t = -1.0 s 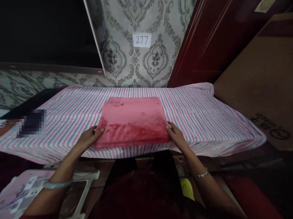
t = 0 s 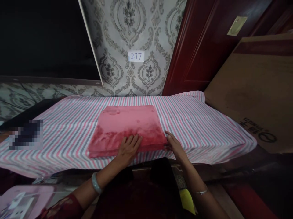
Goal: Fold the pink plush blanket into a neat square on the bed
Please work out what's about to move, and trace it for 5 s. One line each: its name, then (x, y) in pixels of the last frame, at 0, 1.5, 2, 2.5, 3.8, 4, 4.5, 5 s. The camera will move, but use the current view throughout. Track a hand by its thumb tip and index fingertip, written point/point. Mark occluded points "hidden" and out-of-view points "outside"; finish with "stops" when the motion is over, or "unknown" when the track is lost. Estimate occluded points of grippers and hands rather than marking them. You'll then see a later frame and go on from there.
pink plush blanket: (128, 129) hidden (117, 126) (120, 129) stops
right hand: (167, 135)/(164, 132) (152, 117)/(153, 116) (139, 121)/(139, 117) (145, 131)/(149, 125) (131, 123)/(131, 116) (131, 123)/(131, 116) (133, 117)/(134, 109) (133, 118)/(133, 111)

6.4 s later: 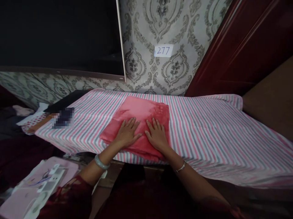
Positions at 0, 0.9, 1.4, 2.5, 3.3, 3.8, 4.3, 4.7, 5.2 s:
left hand: (140, 134)/(138, 122) (147, 121)/(150, 112) (155, 117)/(156, 110) (134, 103)/(130, 98) (134, 101)/(129, 96) (147, 144)/(146, 127) (147, 143)/(146, 126) (148, 147)/(144, 124) (126, 130)/(122, 120)
right hand: (145, 131)/(147, 122) (161, 117)/(162, 108) (157, 121)/(159, 113) (157, 108)/(157, 104) (145, 131)/(141, 121) (149, 131)/(144, 122) (160, 116)/(159, 109) (143, 139)/(141, 128) (165, 141)/(165, 131)

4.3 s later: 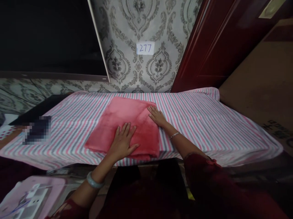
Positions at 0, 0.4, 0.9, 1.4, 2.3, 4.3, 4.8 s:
pink plush blanket: (127, 127) (127, 127) (127, 127) (126, 129) (126, 124) (147, 134) (148, 116)
left hand: (137, 144)/(135, 127) (139, 147)/(133, 125) (115, 134)/(110, 124) (103, 125)/(100, 123) (105, 116)/(104, 112) unknown
right hand: (149, 114)/(147, 108) (133, 141)/(131, 130) (155, 139)/(155, 128) (152, 137)/(154, 124) (153, 118)/(154, 106) (171, 137)/(181, 127) (182, 102)/(183, 96)

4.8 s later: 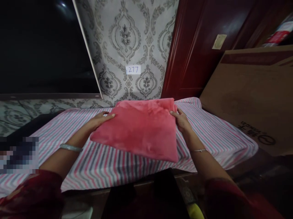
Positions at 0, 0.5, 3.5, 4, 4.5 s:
pink plush blanket: (140, 129) (140, 136) (153, 115) (160, 137) (163, 138)
left hand: (116, 117)/(111, 116) (122, 129)/(119, 128) unknown
right hand: (169, 113)/(170, 108) (162, 128)/(163, 124) (210, 105)/(211, 96) (213, 146)/(211, 143) (201, 148)/(200, 148)

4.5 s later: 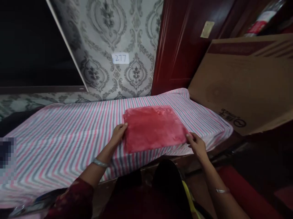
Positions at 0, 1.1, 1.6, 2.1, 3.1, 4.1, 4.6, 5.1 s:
left hand: (130, 123)/(128, 129) (130, 110)/(128, 110) (131, 113)/(131, 110) (128, 113)/(126, 112) (133, 135)/(131, 139) (143, 105)/(141, 106) (147, 103)/(143, 103) unknown
right hand: (187, 134)/(186, 134) (184, 134)/(184, 135) (179, 120)/(178, 120) (179, 120)/(178, 120) (183, 128)/(183, 127) (174, 139)/(167, 141) (167, 130)/(170, 125) (177, 130)/(175, 128)

